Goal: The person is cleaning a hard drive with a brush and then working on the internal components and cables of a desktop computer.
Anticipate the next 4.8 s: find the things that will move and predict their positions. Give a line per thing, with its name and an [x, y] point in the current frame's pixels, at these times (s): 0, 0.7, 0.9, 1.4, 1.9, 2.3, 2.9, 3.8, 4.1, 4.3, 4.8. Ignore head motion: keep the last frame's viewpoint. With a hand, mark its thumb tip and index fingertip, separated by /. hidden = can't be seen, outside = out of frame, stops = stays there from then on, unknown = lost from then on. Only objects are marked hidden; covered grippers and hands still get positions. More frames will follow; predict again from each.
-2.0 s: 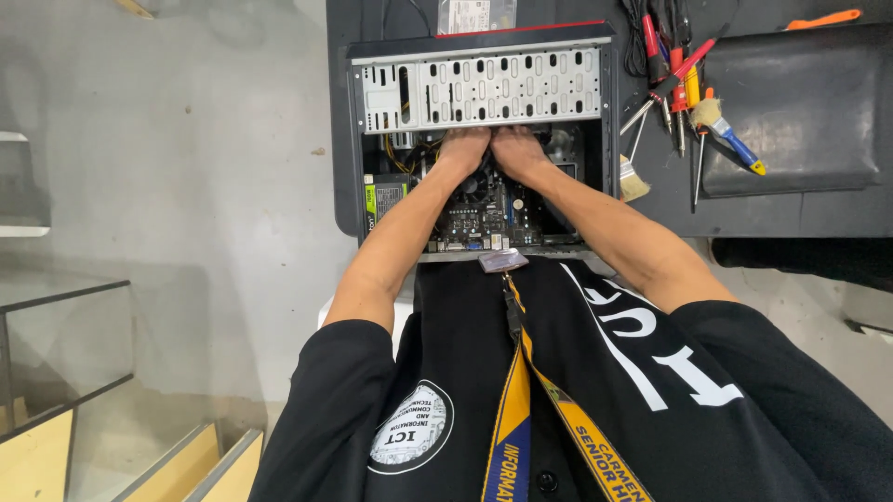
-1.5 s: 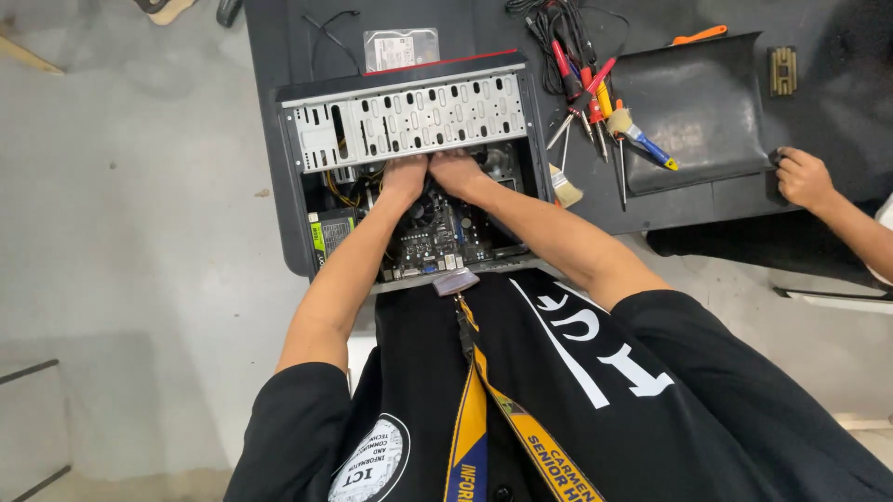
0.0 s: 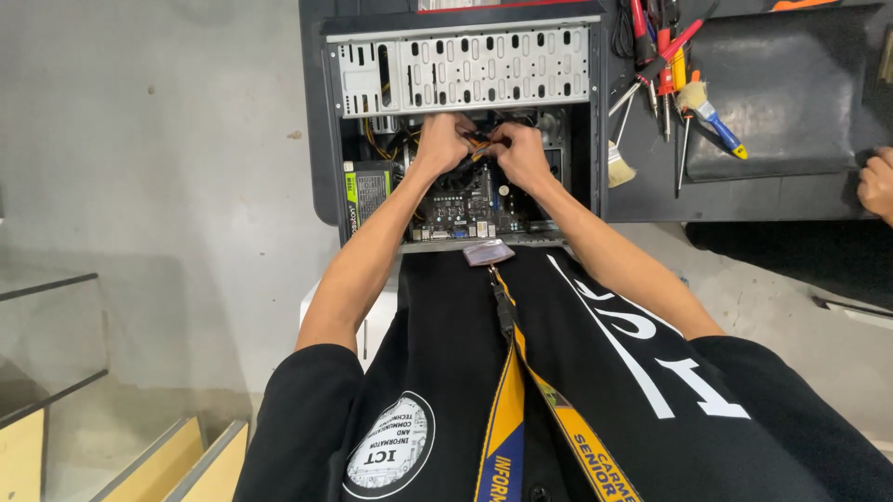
power supply cable bundle: [467, 142] [395, 136] [346, 140] [374, 134] [378, 138] [379, 137] [378, 137] [393, 147] [355, 122] [326, 117] [388, 143]
thin multicolored case wires: hidden [516, 129] [505, 125] [496, 122] [492, 125] hidden hidden [501, 130] [490, 133] [480, 125] [501, 131]
left hand: [472, 143]/[474, 124] [411, 135]/[420, 120] [343, 137]/[336, 129] [367, 137]/[327, 103] [361, 131]/[329, 103] [362, 136]/[331, 105] [361, 134]/[331, 105] [411, 145]/[399, 142] [353, 124]/[351, 126] [328, 120]/[313, 112] [391, 149]/[421, 131]
right hand: [487, 144]/[489, 139] [517, 125]/[513, 134] [512, 131]/[507, 139] [518, 138]/[529, 132] [499, 131]/[499, 133] [507, 132]/[498, 136] [480, 115]/[483, 127] [507, 149]/[501, 153] [495, 147]/[495, 136] [489, 146]/[482, 127] [491, 151]/[491, 155]

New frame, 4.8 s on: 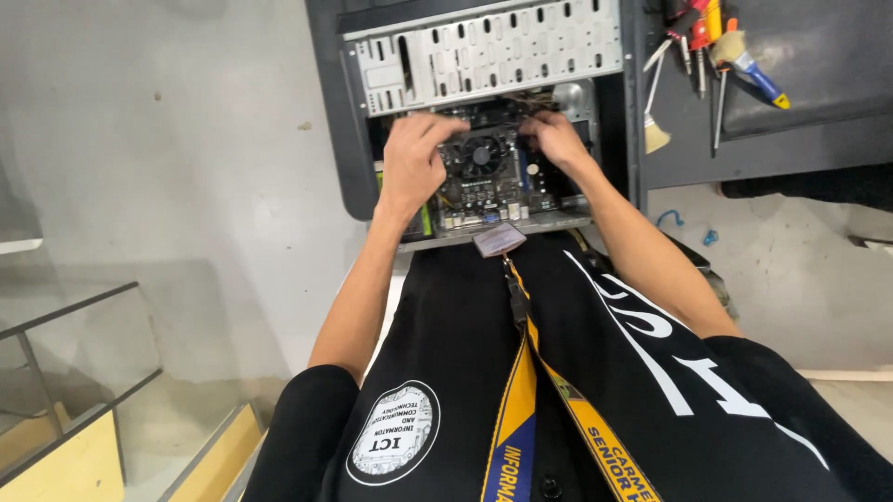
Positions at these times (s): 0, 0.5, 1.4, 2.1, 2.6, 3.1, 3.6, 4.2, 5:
power supply cable bundle: [426, 139] [447, 143] [436, 136] [441, 154] [441, 148] [440, 134] [441, 136] [474, 143] [465, 128]
thin multicolored case wires: [530, 106] [532, 103] [536, 96] [535, 108] [537, 105] [541, 105] [535, 94] [535, 96] [548, 101]
left hand: [429, 145]/[459, 123] [471, 149]/[459, 150] [461, 152]/[461, 145] [482, 161]/[476, 163] [478, 158]/[477, 167] [464, 151]/[459, 147] [467, 133]/[466, 138] [472, 132]/[470, 133] [338, 181]/[340, 167]
right hand: [521, 129]/[520, 133] [519, 122]/[523, 122] [523, 114]/[521, 120] [524, 118]/[523, 124] [526, 116]/[525, 125] [530, 116]/[527, 121] [520, 115]/[518, 115] [535, 128]/[540, 117] outside

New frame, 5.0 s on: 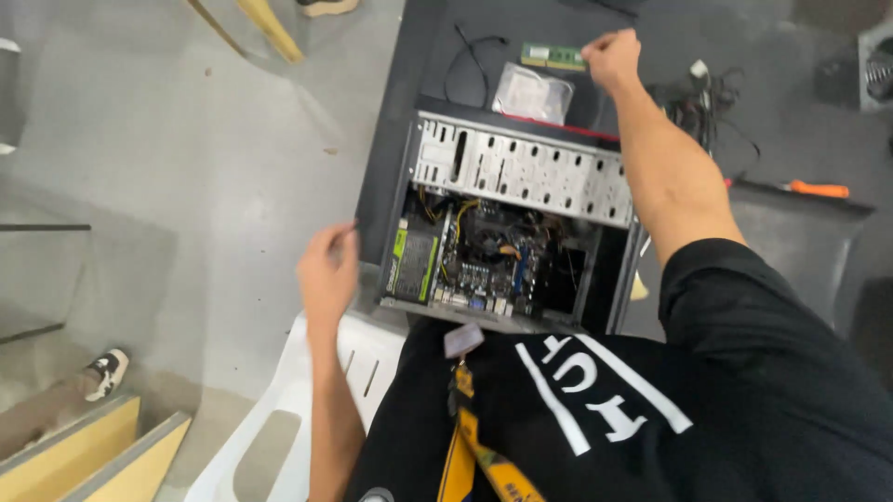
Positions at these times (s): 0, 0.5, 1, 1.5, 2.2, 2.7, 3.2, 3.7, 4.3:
power supply cable bundle: [474, 240] [474, 240] [469, 239] [465, 235] [471, 235] [479, 245] [491, 228] [432, 204] [405, 184]
left hand: [351, 236]/[357, 225] [383, 237]/[391, 232] [466, 236]/[469, 228] [460, 223]/[463, 222] [463, 227]/[465, 224] [469, 252]/[479, 219] [490, 221]/[483, 216] [424, 200]/[421, 190] [416, 184]/[402, 166]
right hand: [589, 45]/[590, 43] [570, 139]/[563, 146] [446, 291]/[457, 285] [453, 282]/[453, 285] [458, 288]/[458, 287] [521, 278]/[515, 268] [552, 262]/[563, 245] [518, 252]/[526, 231] [530, 243]/[563, 226]

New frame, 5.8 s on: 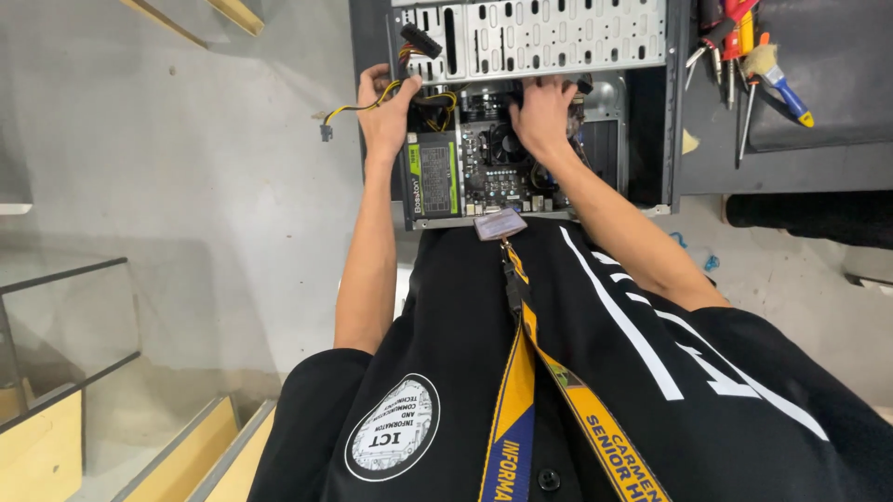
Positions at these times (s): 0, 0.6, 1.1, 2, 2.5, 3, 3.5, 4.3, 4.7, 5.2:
power supply cable bundle: [402, 84] [409, 94] [426, 111] [377, 108] [385, 103] [404, 106] [406, 104] [398, 110] [375, 84] [391, 93]
thin multicolored case wires: [553, 95] [529, 145] [535, 121] stops
left hand: [414, 75]/[393, 69] [418, 92]/[411, 57] [428, 114]/[432, 103] [383, 101]/[377, 102] [384, 98]/[382, 100] [403, 99]/[396, 98] [401, 97]/[397, 95] [411, 102]/[389, 64] [368, 66]/[352, 64] [373, 68]/[370, 75]
right hand: [512, 101]/[524, 82] [515, 119]/[515, 117] [524, 45]/[467, 50] [422, 88]/[414, 99] [411, 93]/[423, 117] [432, 110]/[428, 100] [435, 94]/[433, 102] [415, 120]/[418, 126] [413, 56]/[440, 76] [661, 74]/[680, 52]

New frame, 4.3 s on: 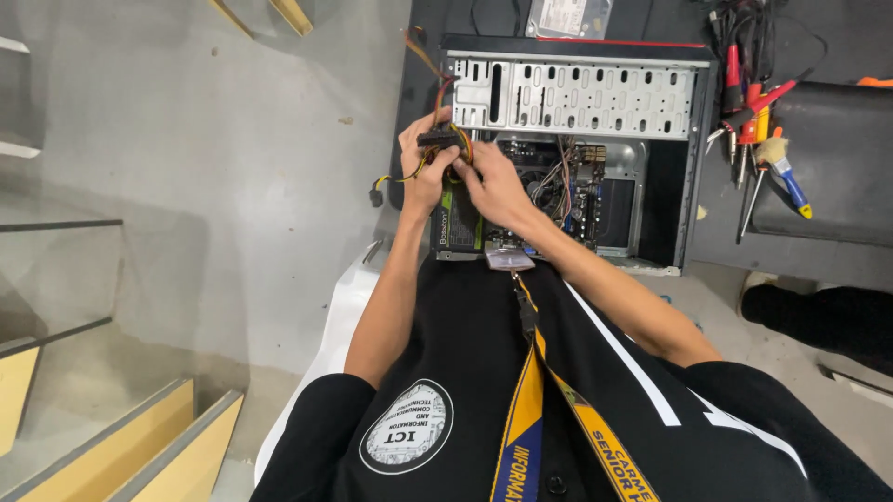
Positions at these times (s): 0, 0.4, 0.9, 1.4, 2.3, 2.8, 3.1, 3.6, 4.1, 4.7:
open desktop computer case: [569, 153] [569, 153] [570, 165] [562, 163] [573, 172] stops
power supply cable bundle: [441, 145] [422, 116] [433, 125] [434, 122] [438, 119] [438, 119] [438, 119] [438, 119] hidden hidden
orange and black screwdriver: hidden hidden hidden hidden [685, 193] [709, 199] [717, 185] [811, 169] [510, 321] [473, 338]
left hand: [457, 143]/[443, 106] [419, 100]/[403, 94] [422, 101]/[418, 106] [424, 99]/[431, 99] [417, 257]/[423, 262] [532, 311]/[522, 318] [528, 306]/[523, 313] [512, 295]/[500, 311] [522, 335]/[514, 322] [487, 357]/[469, 350]
right hand: [457, 160]/[458, 164] [465, 101]/[485, 122] [686, 156]/[706, 138] [701, 167]/[698, 161] [707, 161]/[714, 171] [723, 169]/[721, 171] [732, 156]/[734, 161] [838, 134]/[850, 123] [511, 292]/[512, 283] [467, 306]/[463, 304]

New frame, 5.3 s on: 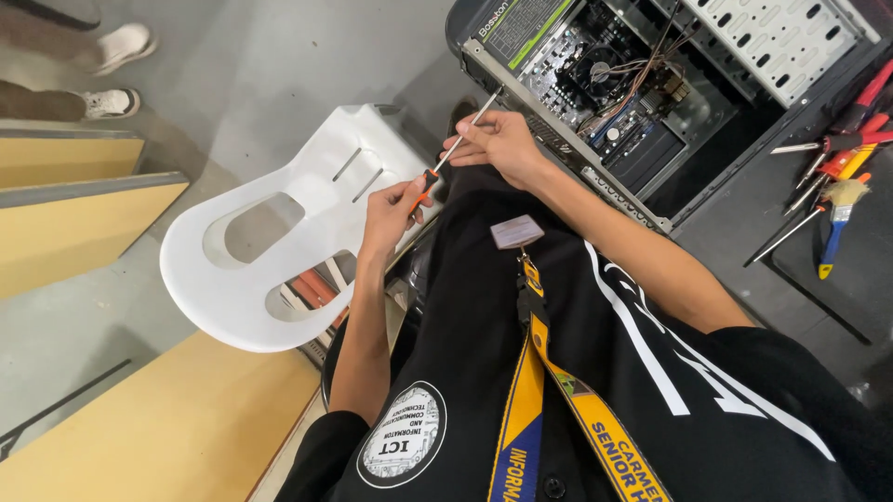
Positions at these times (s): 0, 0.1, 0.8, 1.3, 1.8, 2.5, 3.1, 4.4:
left hand: [426, 181]/[429, 186] [420, 175]/[430, 190] [383, 175]/[401, 182] [371, 178]/[396, 186] [442, 189]/[413, 170] [429, 157]/[439, 163] [439, 155]/[434, 159] [481, 113]/[475, 116]
right hand: [458, 126]/[457, 128] [458, 124]/[457, 128] [455, 116]/[453, 110] [455, 112]/[456, 112] [458, 114]/[461, 116] [510, 102]/outside [512, 96]/outside [514, 96]/outside

